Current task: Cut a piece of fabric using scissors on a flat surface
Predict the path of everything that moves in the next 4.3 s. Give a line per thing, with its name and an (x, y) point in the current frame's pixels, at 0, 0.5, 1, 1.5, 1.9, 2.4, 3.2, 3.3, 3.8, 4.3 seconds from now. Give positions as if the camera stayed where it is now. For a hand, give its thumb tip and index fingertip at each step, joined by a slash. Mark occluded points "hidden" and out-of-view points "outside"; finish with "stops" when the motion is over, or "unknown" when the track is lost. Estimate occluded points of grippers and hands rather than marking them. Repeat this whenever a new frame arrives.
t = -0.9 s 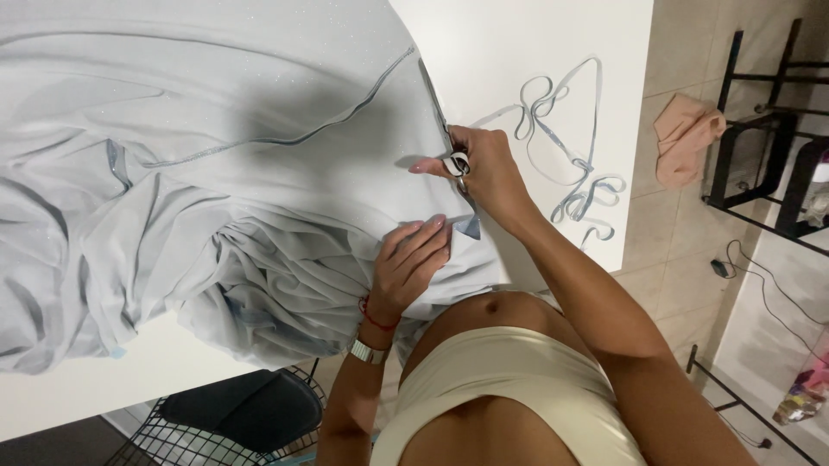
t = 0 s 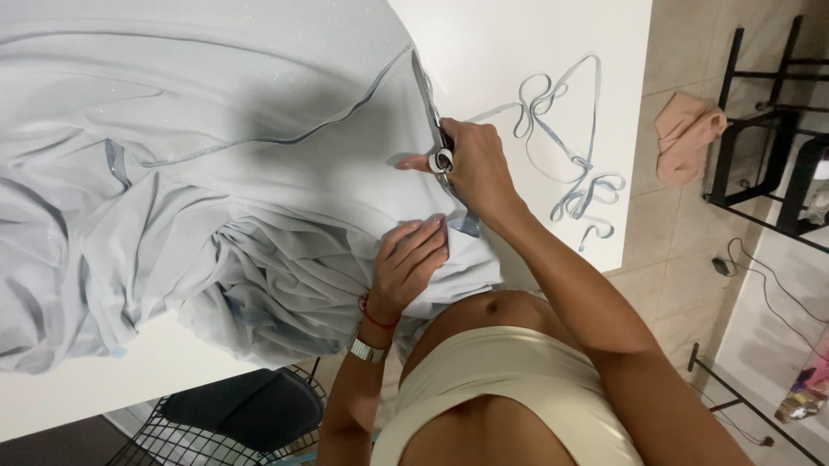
metal scissors: (437, 132) (437, 129) (499, 133) (617, 175) (533, 229) (517, 231) (465, 221) (472, 223) (497, 228) (489, 235)
large light blue-grey fabric: (220, 188) (220, 188) (220, 188) (220, 188) (217, 186) (215, 219) (222, 214) (222, 212) (227, 206) (228, 206)
long thin fabric strip: (563, 150) (563, 150) (562, 130) (559, 118) (552, 137) stops
left hand: (447, 260)/(451, 250) (450, 259)/(453, 250) (451, 254)/(455, 244) (448, 200)/(434, 150) (419, 190)/(430, 168) (432, 249)/(438, 223) (451, 253)/(438, 231) (463, 261)/(440, 233) (425, 186)/(418, 182) (428, 190)/(431, 178)
right hand: (402, 165)/(445, 158) (405, 165)/(446, 158) (464, 168)/(486, 163) (592, 224)/(608, 197) (516, 253)/(526, 240) (501, 259)/(509, 246) (450, 252)/(465, 250) (453, 253)/(470, 250) (475, 250)/(484, 244) (471, 259)/(479, 254)

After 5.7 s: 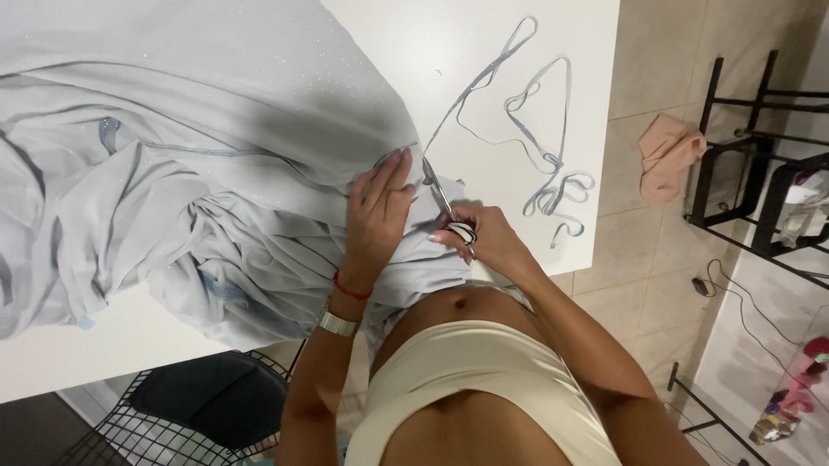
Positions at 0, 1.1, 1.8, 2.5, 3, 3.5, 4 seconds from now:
metal scissors: (448, 210) (435, 197) (434, 193) (432, 193) (432, 193) (445, 189) (449, 183)
left hand: (421, 189)/(413, 189) (418, 196)/(412, 194) (415, 197)/(411, 196) (413, 195)/(410, 195) (415, 195)/(411, 196) (422, 159)/(405, 146) (388, 168)/(405, 148)
right hand: (427, 235)/(437, 232) (414, 225)/(430, 218) (410, 225)/(426, 216) (408, 225)/(425, 215) (409, 221)/(426, 217) (418, 219)/(437, 215) (419, 209)/(444, 216)

